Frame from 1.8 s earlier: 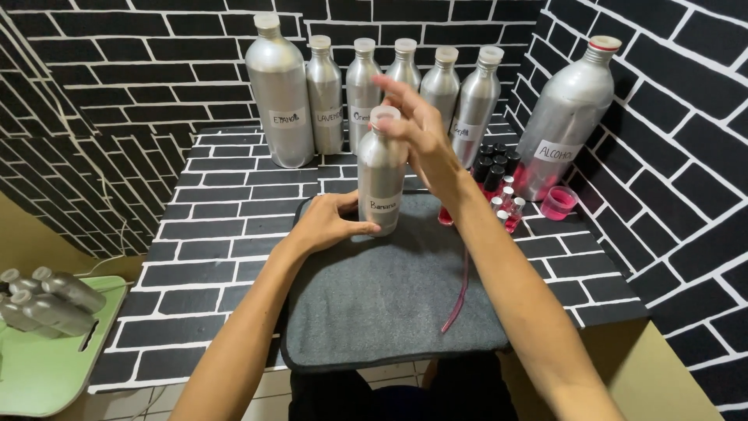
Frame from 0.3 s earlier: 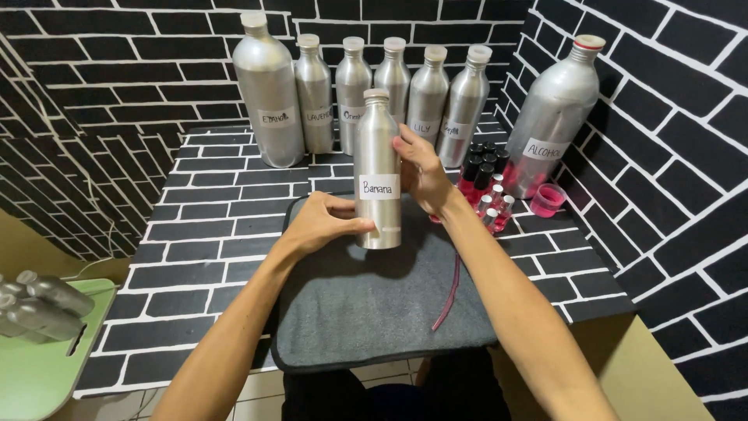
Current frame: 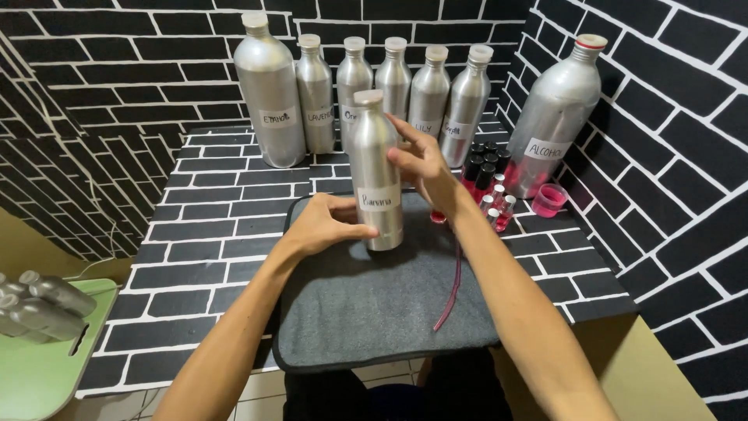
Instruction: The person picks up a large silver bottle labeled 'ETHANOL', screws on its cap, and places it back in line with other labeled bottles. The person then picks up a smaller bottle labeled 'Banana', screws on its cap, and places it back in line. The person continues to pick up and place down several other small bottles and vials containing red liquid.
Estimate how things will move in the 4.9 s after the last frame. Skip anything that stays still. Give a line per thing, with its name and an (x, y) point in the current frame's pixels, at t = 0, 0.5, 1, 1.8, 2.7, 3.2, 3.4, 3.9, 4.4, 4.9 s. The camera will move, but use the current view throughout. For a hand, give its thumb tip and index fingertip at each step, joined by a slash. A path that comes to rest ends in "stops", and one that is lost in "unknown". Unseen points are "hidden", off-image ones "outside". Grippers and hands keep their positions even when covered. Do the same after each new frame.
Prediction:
silver bottle labeled Banana: (376, 174) (375, 182) (375, 181) (374, 185) (372, 191) stops
silver bottle labeled Oriental: (353, 87) (353, 87) (353, 87) (353, 87) (353, 87) (345, 98) stops
left hand: (380, 237)/(381, 206) (373, 239)/(373, 194) (375, 239)/(370, 190) (380, 240)/(377, 212) (313, 203)/(316, 188) (310, 203)/(315, 188) (311, 203)/(315, 190) (310, 201)/(317, 189) (311, 201)/(317, 192) (310, 201)/(314, 199)
right hand: (384, 153)/(375, 113) (379, 192)/(368, 132) (369, 195)/(368, 130) (373, 201)/(364, 131) (359, 77)/(355, 31) (342, 119)/(350, 58) (345, 116)/(343, 62) (345, 111)/(348, 50) (359, 80)/(359, 38) (378, 62)/(397, 64)

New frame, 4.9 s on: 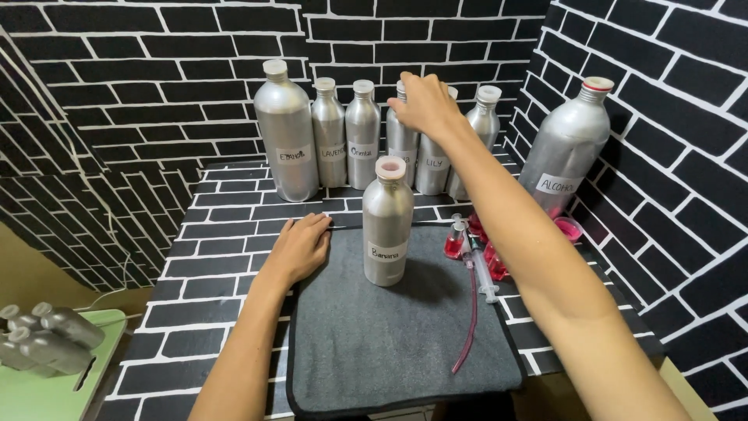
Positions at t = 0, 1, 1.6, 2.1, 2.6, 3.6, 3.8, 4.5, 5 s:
silver bottle labeled Banana: (387, 225) (387, 225) (387, 225) (387, 225) (387, 225) (387, 225) (387, 225) (386, 223) (405, 201)
silver bottle labeled Coffee: (480, 129) (480, 129) (480, 129) (480, 129) (480, 129) (466, 152) (467, 152) (473, 148) (473, 148)
right hand: (392, 101)/(411, 103) (395, 93)/(416, 60) (431, 102)/(441, 106) (431, 101)/(441, 109) (425, 115)/(446, 71) (462, 109)/(476, 99) (462, 108)/(479, 92) (386, 228)/(385, 157) (409, 173)/(407, 157)

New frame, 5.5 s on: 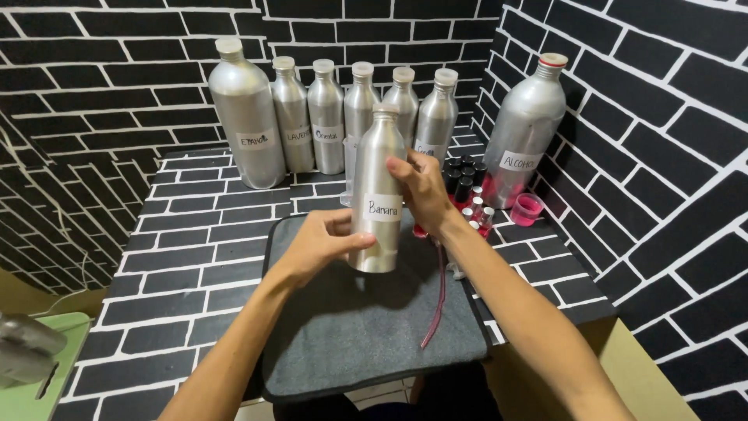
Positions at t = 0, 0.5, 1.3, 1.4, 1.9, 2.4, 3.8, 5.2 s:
silver bottle labeled Banana: (379, 192) (369, 195) (481, 90) (477, 91) (481, 94) (472, 105) (468, 125) (471, 125)
left hand: (380, 238)/(381, 219) (376, 247)/(370, 220) (362, 250)/(343, 236) (359, 251)/(345, 224) stops
right hand: (382, 157)/(374, 154) (368, 178)/(375, 126) (462, 110)/(504, 50) (461, 111)/(503, 52) (460, 116)/(508, 53) (461, 126)/(490, 72) (460, 131)/(487, 85) (395, 186)/(387, 181)

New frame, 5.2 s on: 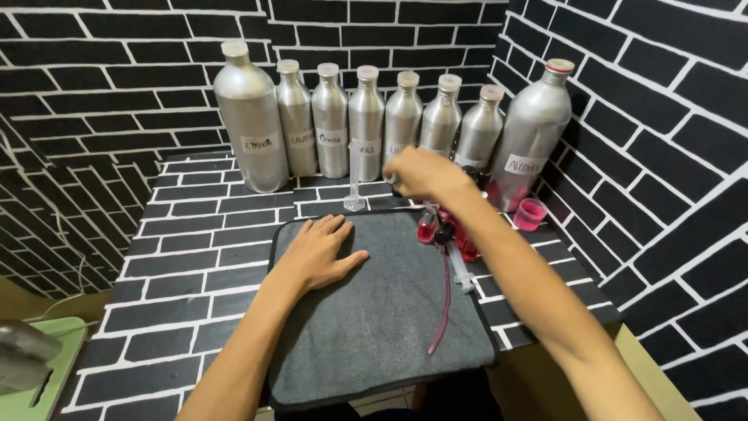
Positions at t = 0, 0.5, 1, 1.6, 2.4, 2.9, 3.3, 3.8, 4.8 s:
small red vial with silver cap: (427, 227) (427, 227) (427, 227) (427, 227) (427, 227) (427, 227) (427, 227) (426, 219) (461, 226)
red vial with black cap: (446, 229) (446, 229) (446, 229) (446, 229) (442, 230) (461, 195) (456, 201) stops
right hand: (399, 190)/(391, 186) (403, 194)/(396, 189) (436, 181)/(431, 179) (443, 171)/(452, 172) (439, 245)/(438, 232) (454, 205)/(463, 194) (457, 199)/(456, 183) (428, 211)/(427, 207) (461, 213)/(469, 205)

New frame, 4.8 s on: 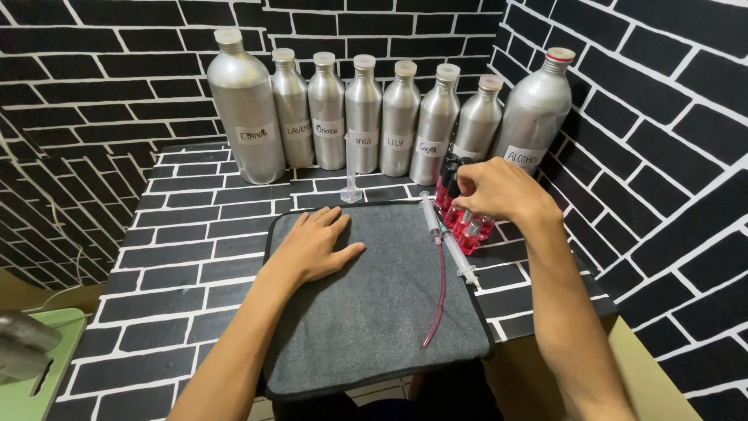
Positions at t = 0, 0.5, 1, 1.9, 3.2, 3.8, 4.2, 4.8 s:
syringe with pink tube: (441, 251) (441, 251) (442, 264) (408, 257) (392, 255) stops
clear syringe with needle: (463, 262) (463, 262) (463, 262) hidden (420, 211) (410, 249) (404, 244) (404, 244)
left hand: (364, 245)/(349, 218) (344, 200)/(342, 175) (352, 228)/(355, 207) stops
right hand: (459, 205)/(466, 197) (391, 182)/(383, 167) (421, 237)/(410, 236) (393, 237)/(400, 219) (424, 198)/(403, 193) (404, 237)/(392, 236) (459, 249)/(459, 246) (432, 216)/(429, 209)

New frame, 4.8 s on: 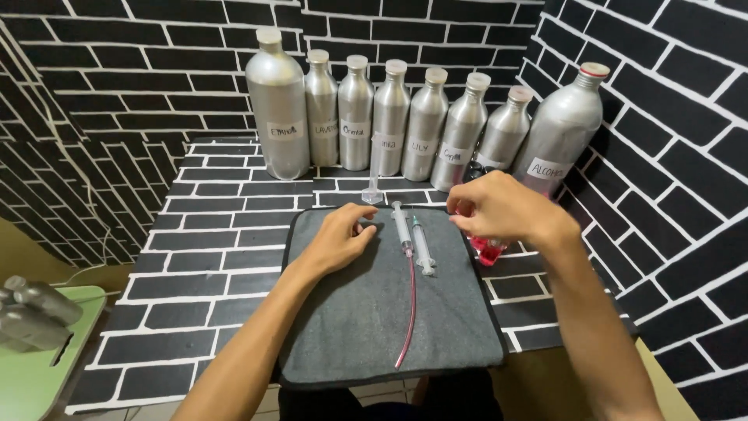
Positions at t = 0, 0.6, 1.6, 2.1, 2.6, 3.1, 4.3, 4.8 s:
small red vial with silver cap: hidden (499, 229) (440, 208) stops
right hand: (455, 222)/(452, 216) (491, 248)/(483, 233) (473, 222)/(461, 220) (494, 257)/(485, 264) (493, 252)/(486, 260) (503, 256)/(498, 257) (495, 264)/(479, 259) (493, 268)/(495, 270)

